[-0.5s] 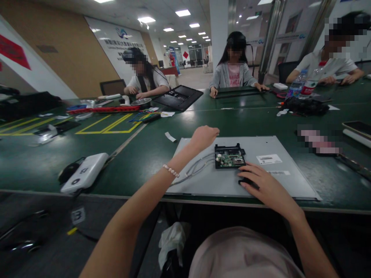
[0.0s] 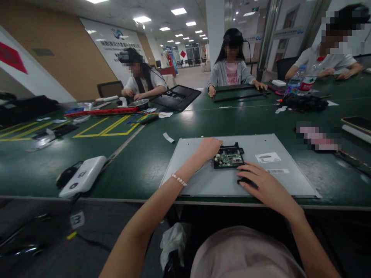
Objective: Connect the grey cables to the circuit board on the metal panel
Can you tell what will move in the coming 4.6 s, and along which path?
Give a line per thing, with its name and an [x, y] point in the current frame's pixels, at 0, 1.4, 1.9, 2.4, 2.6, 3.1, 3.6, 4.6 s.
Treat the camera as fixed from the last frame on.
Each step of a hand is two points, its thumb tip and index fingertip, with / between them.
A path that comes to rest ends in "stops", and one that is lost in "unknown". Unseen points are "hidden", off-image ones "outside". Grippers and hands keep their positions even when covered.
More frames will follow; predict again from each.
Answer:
white flat ribbon cable: [168, 137] [168, 137] [171, 140] [169, 141] [166, 131] [205, 171] [251, 169] [254, 170]
left hand: [218, 146]/[219, 148] [195, 134]/[195, 132] [172, 139]/[165, 132] [166, 136]/[167, 130] [166, 131]/[165, 119] [206, 168]/[208, 154] [254, 177]/[242, 153] [258, 190]/[255, 171]
right hand: [243, 183]/[236, 177] [247, 182]/[240, 174] [246, 182]/[239, 173] [247, 182]/[240, 174] [248, 181]/[240, 174] [248, 181]/[240, 174] [253, 177]/[248, 164] [264, 167]/[260, 156]

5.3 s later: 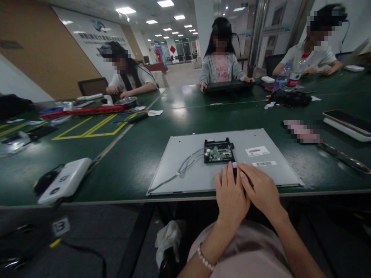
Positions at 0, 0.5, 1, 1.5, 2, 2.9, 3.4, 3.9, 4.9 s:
grey metal panel: [223, 163] [223, 163] [223, 163] [223, 163] [223, 163] [205, 163] [187, 160] [172, 158] [159, 158]
white flat ribbon cable: [234, 165] [234, 165] [233, 165] [240, 162] [159, 129] stops
left hand: [244, 184]/[240, 167] [243, 185]/[239, 168] [243, 185]/[239, 167] [246, 184]/[240, 164] [188, 169]/[179, 157] [170, 179]/[168, 171] [169, 178]/[168, 171] [169, 178]/[169, 172] [172, 176]/[173, 171]
right hand: [243, 177]/[237, 167] [244, 177]/[236, 166] [244, 176]/[237, 166] [258, 171]/[254, 156] [283, 165]/[282, 156] [248, 188]/[248, 167] [224, 184]/[223, 166] [203, 180]/[205, 162] [191, 178]/[193, 167]

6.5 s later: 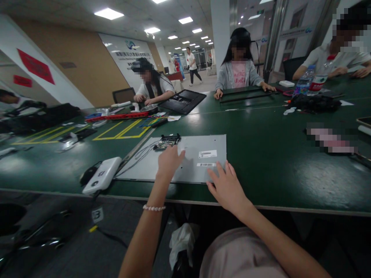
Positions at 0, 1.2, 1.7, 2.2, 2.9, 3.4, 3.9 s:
grey metal panel: [180, 159] [180, 159] [182, 158] [184, 161] [184, 165] [184, 165] [188, 167]
grey cables: [139, 156] [139, 156] [139, 156] [139, 156] [146, 151] [133, 166] [148, 157]
left hand: [182, 152]/[177, 152] [165, 134]/[166, 133] unknown
right hand: [209, 182]/[209, 171] [208, 182]/[208, 170] [216, 182]/[217, 168] [221, 185]/[219, 173] [225, 188]/[221, 176] [228, 189]/[225, 175] [232, 180]/[228, 167]

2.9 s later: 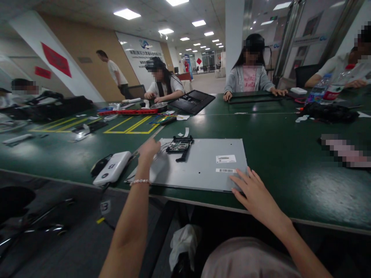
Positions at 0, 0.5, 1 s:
grey metal panel: [194, 164] [194, 164] [201, 166]
grey cables: [163, 147] [150, 160] [162, 153]
left hand: [160, 143]/[158, 143] [179, 137]/[177, 131] unknown
right hand: [235, 191]/[231, 179] [239, 192]/[235, 177] [245, 183]/[240, 170]

